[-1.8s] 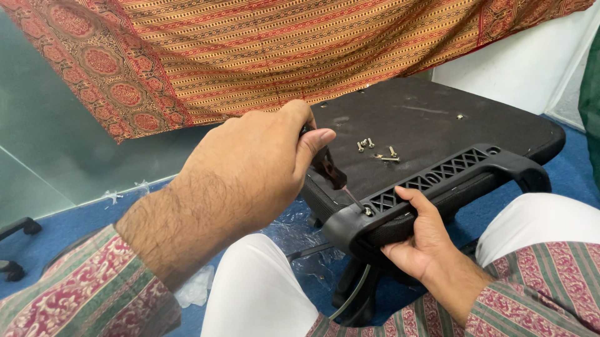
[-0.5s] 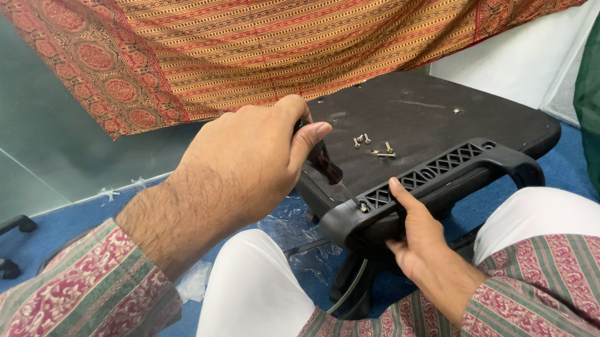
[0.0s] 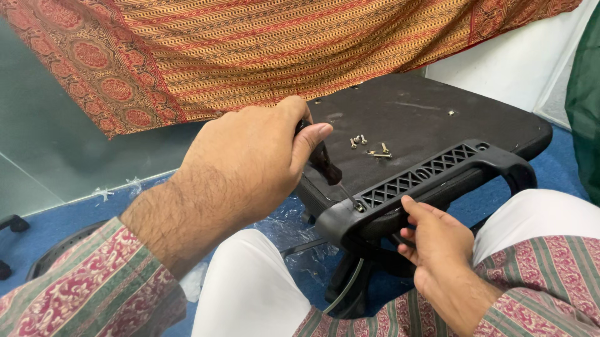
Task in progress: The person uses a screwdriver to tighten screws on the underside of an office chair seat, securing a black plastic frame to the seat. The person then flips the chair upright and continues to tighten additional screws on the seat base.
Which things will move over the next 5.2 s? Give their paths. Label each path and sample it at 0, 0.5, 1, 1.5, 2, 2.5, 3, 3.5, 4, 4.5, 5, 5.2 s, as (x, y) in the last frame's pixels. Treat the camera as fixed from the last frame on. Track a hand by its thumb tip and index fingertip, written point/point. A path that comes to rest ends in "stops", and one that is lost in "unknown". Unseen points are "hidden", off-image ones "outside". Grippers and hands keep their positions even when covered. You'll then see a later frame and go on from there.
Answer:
dark-handled screwdriver: (326, 168) (321, 167) (321, 168) (322, 164) (321, 164) (320, 164) (320, 166) (323, 164) (324, 164) (324, 163) (318, 159) (316, 160)
left hand: (322, 131)/(297, 129) (318, 131)/(292, 129) (319, 131)/(291, 131) (316, 127)/(288, 129) (313, 125)/(283, 127) (312, 123)/(282, 124) (311, 124)/(280, 126) (309, 123)/(280, 126) (326, 123)/(294, 122) (325, 123)/(295, 121) (313, 116)/(279, 118) (310, 116)/(277, 118)
right hand: (404, 199)/(409, 206) (427, 165)/(421, 190) (374, 227)/(362, 189) (378, 217)/(367, 187) (377, 221)/(361, 190) (375, 219)/(380, 161) (441, 200)/(426, 202) (456, 182)/(407, 192) (412, 177)/(375, 196) (386, 194)/(379, 200) (382, 199)/(375, 203) (376, 204)/(371, 200)

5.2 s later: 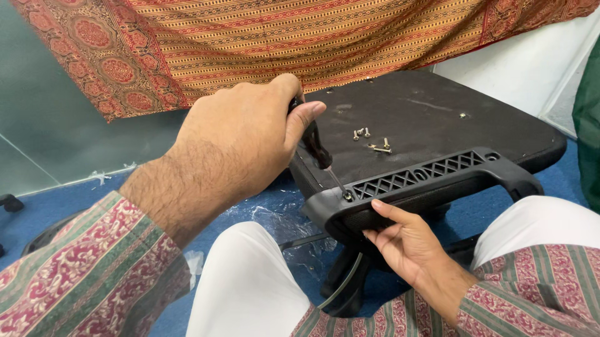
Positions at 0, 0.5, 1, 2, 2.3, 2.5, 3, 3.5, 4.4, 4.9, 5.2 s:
dark-handled screwdriver: (320, 154) (319, 155) (322, 153) (320, 152) (319, 152) (321, 152) (322, 149) (342, 151) (325, 159) (324, 163) (322, 157)
left hand: (316, 108)/(282, 109) (313, 107)/(283, 107) (312, 106)/(281, 108) (314, 102)/(283, 106) (316, 102)/(284, 103) (316, 103)/(285, 106) (318, 100)/(285, 100) (346, 111)/(314, 100) (331, 132)/(269, 141) (328, 128)/(279, 136) (309, 126)/(282, 113)
right hand: (377, 202)/(372, 198) (383, 204)/(425, 213) (363, 217)/(362, 182) (365, 199)/(377, 175) (405, 196)/(441, 214) (391, 198)/(382, 199) (395, 192)/(387, 196) (395, 185)/(381, 194) stops

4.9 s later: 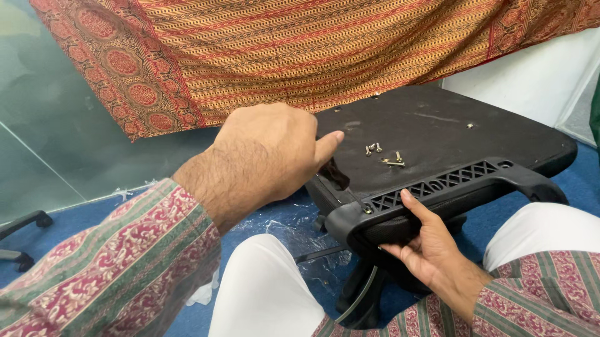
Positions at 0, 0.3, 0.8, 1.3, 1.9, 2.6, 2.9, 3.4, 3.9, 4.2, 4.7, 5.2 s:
dark-handled screwdriver: (335, 175) (333, 170) (331, 174) (326, 180) (355, 165) (347, 162) stops
left hand: (338, 142)/(291, 150) (320, 141)/(293, 129) (318, 143)/(282, 145) (311, 150)/(276, 153) (372, 132)/(335, 119) (355, 119)/(315, 115) (355, 118)/(315, 114) (360, 122)/(316, 119) (358, 140)/(332, 121) (358, 137)/(311, 137) (355, 139)/(323, 129) (338, 126)/(316, 116)

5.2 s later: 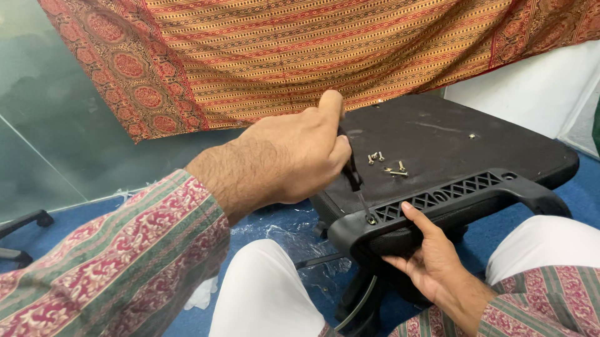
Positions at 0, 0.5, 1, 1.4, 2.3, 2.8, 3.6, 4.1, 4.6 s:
dark-handled screwdriver: (352, 174) (340, 173) (338, 180) (345, 174) (347, 174) (347, 174) (350, 171) (348, 168) (347, 173)
left hand: (343, 137)/(322, 127) (334, 141)/(302, 134) (337, 146)/(302, 144) (329, 142)/(314, 131) (335, 137)/(319, 131) (347, 133)/(311, 138) (347, 125)/(336, 125) (356, 126)/(337, 110) (358, 137)/(311, 147)

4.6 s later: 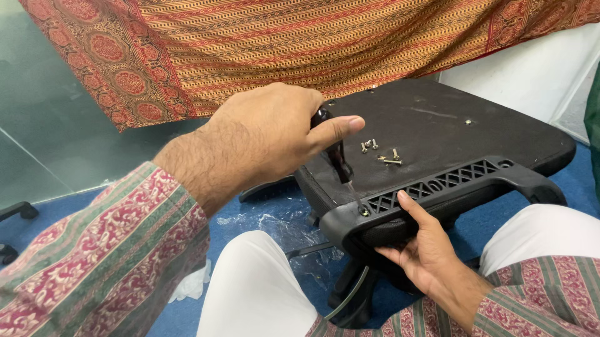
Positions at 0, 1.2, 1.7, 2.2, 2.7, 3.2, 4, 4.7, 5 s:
dark-handled screwdriver: (340, 164) (339, 161) (339, 158) (338, 159) (350, 155) (340, 157) (345, 160) stops
left hand: (352, 126)/(303, 136) (328, 119)/(335, 95) (347, 110)/(320, 103) (340, 108)/(324, 109) (356, 117)/(349, 97) (333, 108)/(323, 105) (349, 121)/(313, 126) (343, 117)/(314, 107) (338, 109)/(322, 105)

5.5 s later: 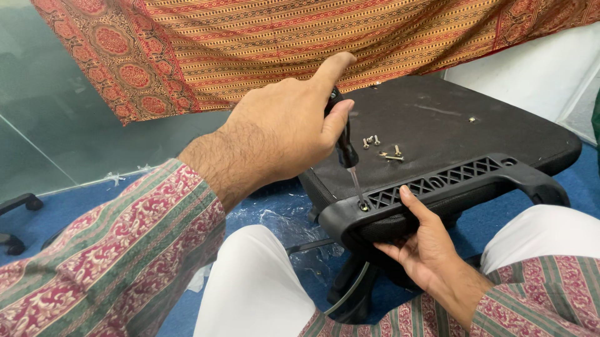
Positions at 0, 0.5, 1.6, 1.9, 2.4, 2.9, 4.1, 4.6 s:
left hand: (341, 109)/(336, 58) (352, 103)/(314, 104) (360, 116)/(325, 107) (337, 102)/(321, 102) (354, 121)/(333, 101) (354, 123)/(318, 113) (357, 109)/(339, 103) (369, 114)/(352, 70)

